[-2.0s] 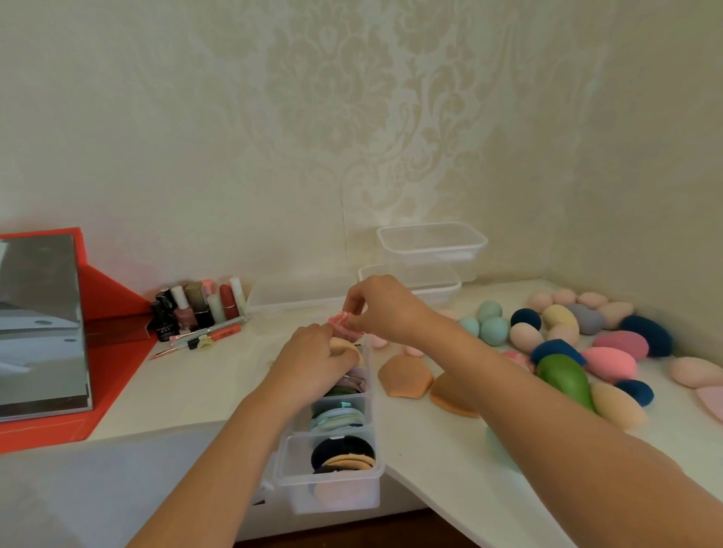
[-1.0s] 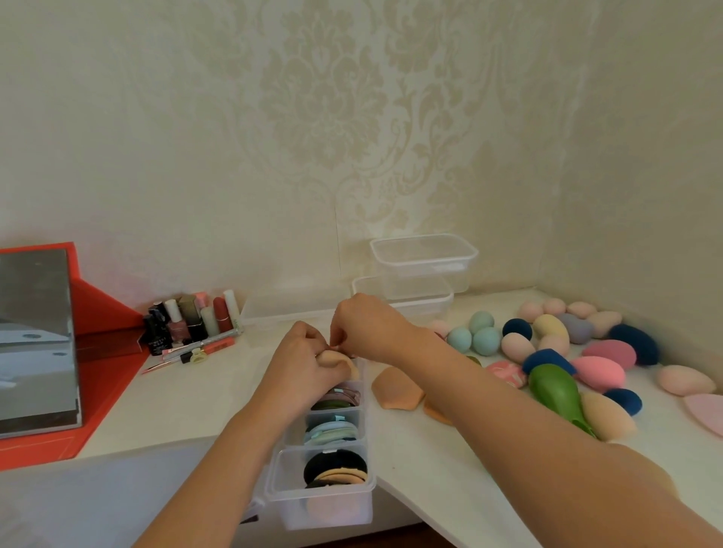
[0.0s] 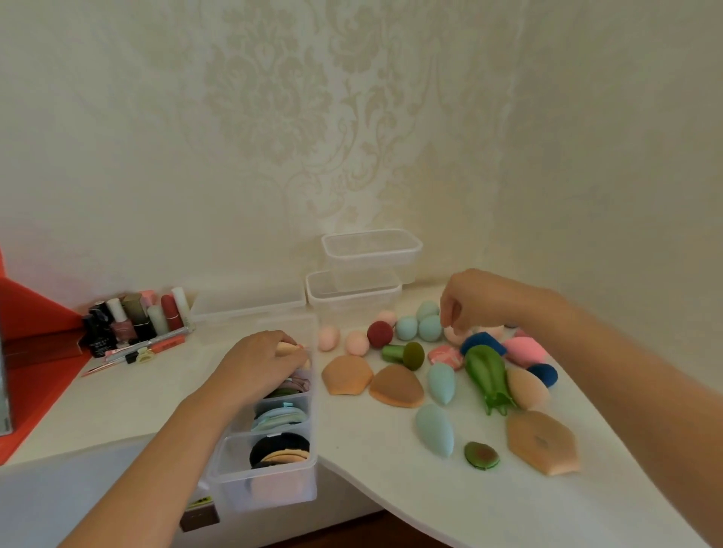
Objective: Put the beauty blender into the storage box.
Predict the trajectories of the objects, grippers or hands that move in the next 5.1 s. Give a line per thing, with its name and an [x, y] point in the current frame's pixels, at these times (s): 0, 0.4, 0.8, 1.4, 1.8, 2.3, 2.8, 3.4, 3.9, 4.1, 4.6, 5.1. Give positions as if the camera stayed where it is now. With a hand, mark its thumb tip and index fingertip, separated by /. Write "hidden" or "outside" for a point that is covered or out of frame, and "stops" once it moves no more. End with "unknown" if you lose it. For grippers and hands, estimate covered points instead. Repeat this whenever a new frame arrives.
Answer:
small pink patterned puff: [445, 357] [443, 356] [436, 351] [342, 294] [299, 317] [289, 332] hidden hidden hidden hidden hidden hidden
peach pentagonal puff: [347, 375] [347, 375] [347, 375] [347, 375] [347, 375] [347, 375] [347, 375] [347, 375] [347, 375] [347, 375] [352, 369] [352, 339]
left hand: [307, 346]/[302, 344] [309, 339]/[299, 351] [310, 338]/[297, 351] [310, 340]/[296, 353] [311, 342]/[297, 358] [311, 345]/[304, 353] [311, 354]/[302, 360] [312, 351]/[298, 352] [310, 355]/[294, 346] [301, 333]/[295, 350] [294, 332]/[290, 341] [295, 333]/[293, 341]
right hand: [457, 332]/[445, 326] [431, 357]/[438, 351] [428, 353]/[457, 361] [332, 290]/[348, 290] [303, 309]/[306, 317] [289, 321]/[306, 324] [294, 327]/[295, 327] [303, 345]/[301, 341] [289, 331]/[291, 331] [354, 348]/[353, 338] [352, 383]/[362, 361] [347, 354]/[363, 333]

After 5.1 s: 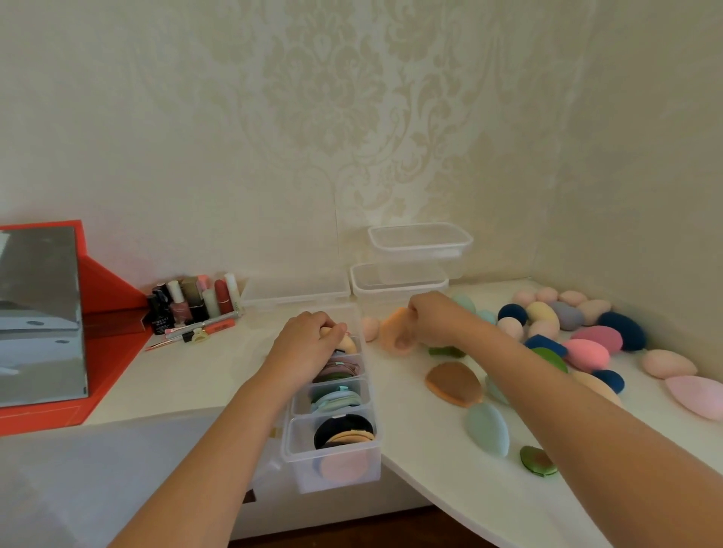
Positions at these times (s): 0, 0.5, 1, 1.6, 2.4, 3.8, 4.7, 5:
peach pentagonal puff: [398, 331] [338, 299] [326, 307] [336, 319] [340, 319] hidden hidden hidden
brown teardrop puff: [454, 384] [454, 384] [454, 384] [454, 384] [444, 355] [333, 316] [351, 328] [351, 329]
mint teardrop makeup sponge: [487, 429] [487, 429] [487, 429] [487, 429] [487, 429] hidden [488, 428] [470, 388]
left hand: [343, 321]/[339, 330] [345, 321]/[314, 293] [346, 321]/[313, 284] [348, 322]/[335, 315] [362, 321]/[340, 334] [364, 326]/[343, 322] [359, 326]/[344, 335] [360, 326]/[346, 333]
right hand: [393, 345]/[408, 326] [344, 307]/[351, 302] [333, 308]/[347, 316] [367, 327]/[374, 318] [441, 376]/[449, 336] [354, 306]/[359, 313] [498, 462]/[461, 405] [474, 406]/[455, 367]

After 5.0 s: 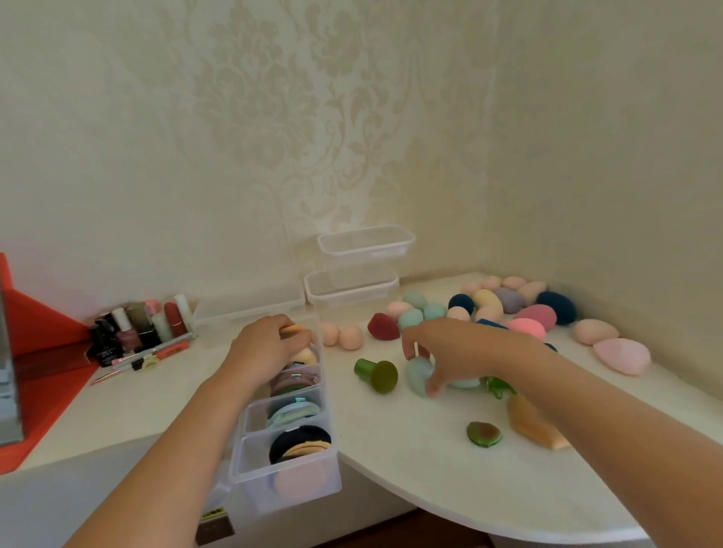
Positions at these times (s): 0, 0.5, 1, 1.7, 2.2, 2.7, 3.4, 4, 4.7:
large tan hexagonal puff: [535, 423] [535, 423] [546, 416] [341, 287] [290, 309] [286, 317] [290, 321] [295, 325] [285, 327]
mint teardrop makeup sponge: [421, 376] [415, 354] stops
left hand: [313, 331]/[300, 339] [308, 331]/[296, 345] [310, 334]/[297, 345] [312, 333]/[295, 342] [307, 336]/[300, 350] [311, 337]/[305, 350] [315, 338]/[297, 335] [313, 326]/[306, 318] [238, 335]/[237, 335]
right hand: [425, 393]/[405, 358] [464, 372]/[485, 354] [531, 439]/[538, 392] [330, 296]/[342, 282] [313, 311]/[319, 304] [302, 326]/[309, 325] [304, 335]/[309, 341] [303, 306]/[304, 305] [309, 364]/[299, 339]

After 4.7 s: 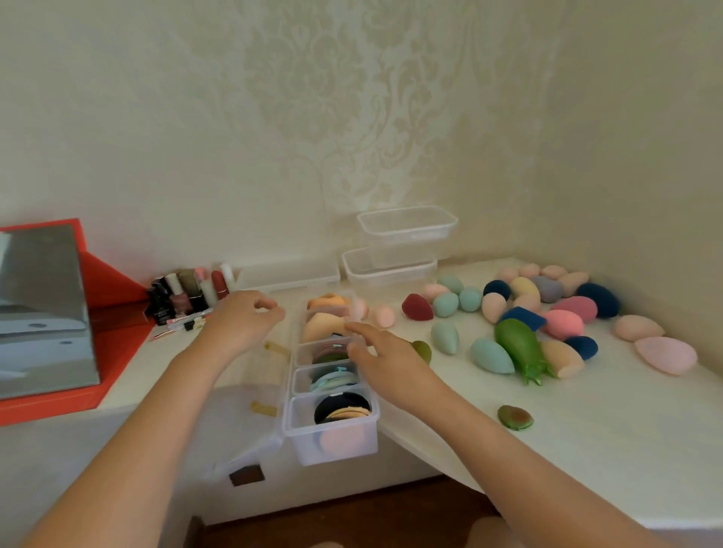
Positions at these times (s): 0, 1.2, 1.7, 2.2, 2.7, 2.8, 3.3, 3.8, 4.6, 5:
clear storage box with yellow handle: [329, 379] [281, 370] [286, 351] [272, 350] [269, 352] [267, 351] [265, 351] [268, 350] [274, 352] [277, 353]
left hand: [281, 306]/[279, 306] [293, 351]/[310, 293] [265, 398]/[257, 295] [241, 324]/[236, 306] [213, 299]/[220, 308] [211, 299]/[217, 308] [213, 302]/[217, 306] stops
right hand: [350, 339]/[339, 314] [335, 332]/[347, 309] [350, 332]/[315, 288] [327, 329]/[322, 246] [307, 340]/[291, 314] [306, 340]/[290, 316] [302, 342]/[303, 331] [301, 304]/[292, 308] [310, 314]/[309, 321] [318, 318]/[313, 319]

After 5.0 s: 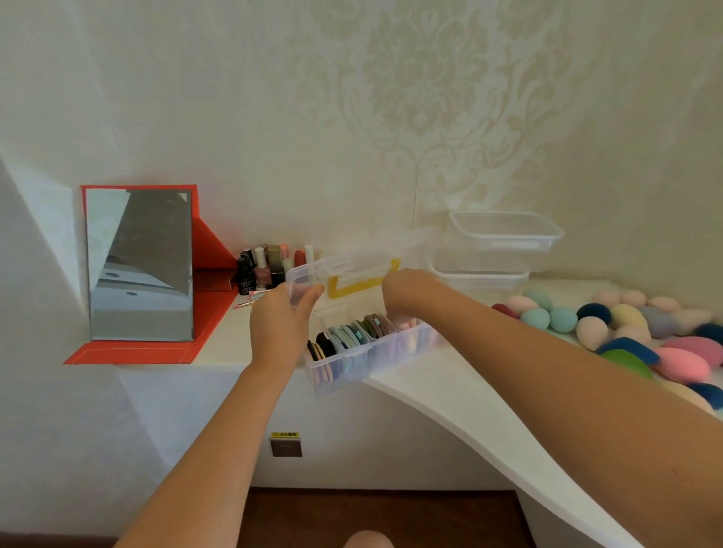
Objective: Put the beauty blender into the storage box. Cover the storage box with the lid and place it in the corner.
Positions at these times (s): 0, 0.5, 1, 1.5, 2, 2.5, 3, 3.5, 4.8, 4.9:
clear storage box with yellow handle: [368, 342] [382, 332] [377, 335] [378, 334] [378, 331] [388, 332] [572, 214] [659, 178] [589, 266] [591, 269]
left hand: [316, 283]/[316, 288] [327, 282]/[324, 285] [328, 339]/[325, 281] [375, 359]/[347, 286] [367, 346]/[353, 286] [375, 350]/[352, 287] [549, 247]/[507, 180] [662, 215]/[587, 169] [559, 282]/[547, 245] [562, 283]/[552, 247]
right hand: [407, 313]/[405, 314] [442, 300]/[424, 230] [428, 339]/[407, 282] [430, 337]/[409, 291] [443, 322]/[412, 286] [443, 324]/[424, 281] [690, 281]/[675, 280] [697, 296]/[694, 282] [614, 297]/[616, 294] [614, 296]/[615, 293]

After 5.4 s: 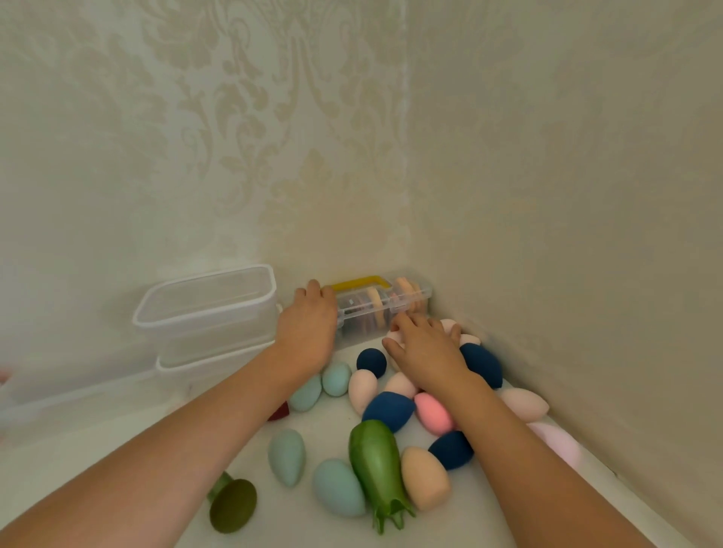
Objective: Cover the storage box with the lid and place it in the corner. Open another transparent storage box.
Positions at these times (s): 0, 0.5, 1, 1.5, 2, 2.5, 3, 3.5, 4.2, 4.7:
clear box with white-rimmed lid: [209, 312] [209, 312] [209, 312] [197, 311] [156, 301] outside outside outside [35, 535] [77, 504]
left hand: [316, 321]/[320, 301] [324, 357]/[325, 352] [254, 314]/[274, 307] [163, 345]/[168, 301] [133, 341]/[110, 314] outside outside outside outside outside/[3, 433]
right hand: [389, 335]/[394, 329] [390, 335]/[394, 329] [384, 330]/[383, 332] [229, 401]/[257, 375] [268, 369]/[304, 315] outside/[25, 420] outside/[117, 502] outside/[112, 503] [141, 507]/[162, 481] [143, 504]/[167, 481]

